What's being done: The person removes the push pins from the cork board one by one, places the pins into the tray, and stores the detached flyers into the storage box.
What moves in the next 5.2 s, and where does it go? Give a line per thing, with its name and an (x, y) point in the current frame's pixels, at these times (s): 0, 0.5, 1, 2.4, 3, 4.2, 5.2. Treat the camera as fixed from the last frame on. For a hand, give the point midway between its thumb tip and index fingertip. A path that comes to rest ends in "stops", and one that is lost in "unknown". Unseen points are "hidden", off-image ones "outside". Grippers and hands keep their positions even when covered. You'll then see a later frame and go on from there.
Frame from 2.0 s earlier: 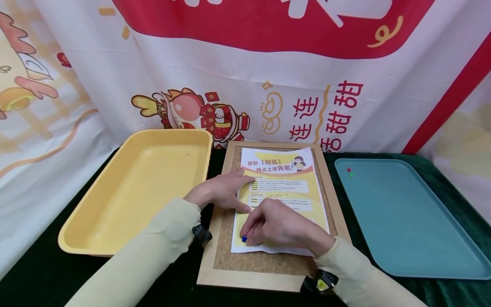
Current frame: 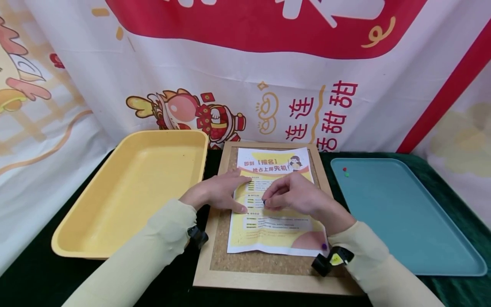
blue push pin: (265, 202) (283, 189) (296, 181) (343, 160) (354, 171) (352, 178) (352, 178)
right hand: (261, 201) (279, 189) (291, 181) (337, 156) (350, 167) (350, 175) (350, 176)

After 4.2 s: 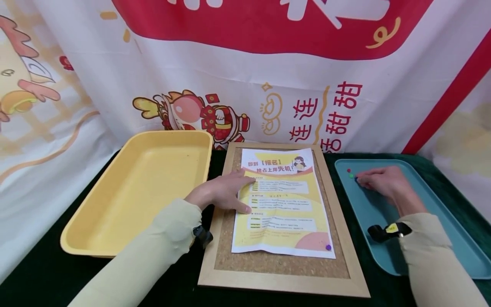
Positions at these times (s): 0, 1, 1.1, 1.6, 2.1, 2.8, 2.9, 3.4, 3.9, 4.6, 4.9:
right hand: (354, 176) (355, 177) (355, 177) (347, 180) (335, 192) (324, 225) (324, 228) (323, 237) (323, 246) stops

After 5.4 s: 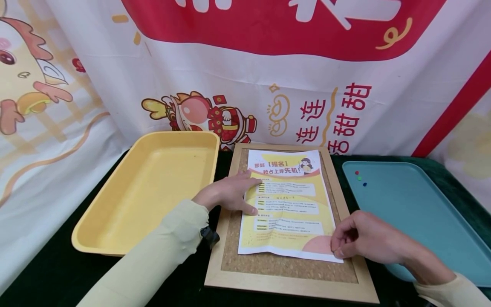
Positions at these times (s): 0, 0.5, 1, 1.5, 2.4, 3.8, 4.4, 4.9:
purple push pin: hidden hidden hidden (336, 215) (352, 199) (370, 184) (373, 189) hidden
right hand: (329, 251) (329, 249) (326, 234) (330, 213) (345, 195) (369, 176) (370, 184) (370, 186)

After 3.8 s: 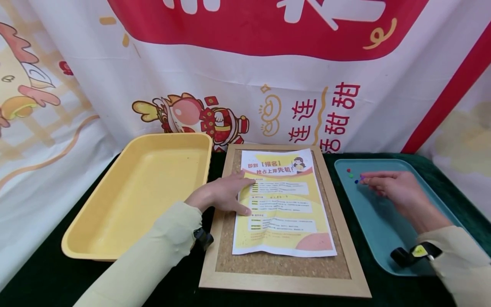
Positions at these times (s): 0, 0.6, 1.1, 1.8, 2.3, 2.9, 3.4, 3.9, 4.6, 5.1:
right hand: (360, 174) (361, 181) (361, 184) (362, 183) (362, 183) (363, 183) (361, 181) (356, 176) (313, 159) (309, 162)

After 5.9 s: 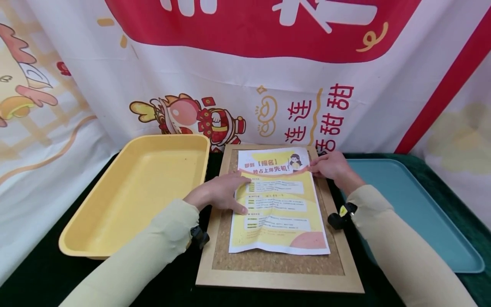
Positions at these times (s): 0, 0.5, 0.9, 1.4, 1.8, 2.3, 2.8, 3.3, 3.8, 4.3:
yellow and white printed flyer: (276, 197) (277, 196) (277, 193) (278, 191) (274, 182) (259, 171) (232, 162) (196, 165) (167, 174) (157, 186)
left hand: (246, 193) (237, 179) (232, 185) (235, 192) (230, 181) (213, 170) (188, 164) (149, 168) (120, 174) unknown
right hand: (305, 167) (305, 166) (307, 165) (308, 163) (306, 155) (294, 143) (272, 137) (242, 139) (217, 141) (201, 149)

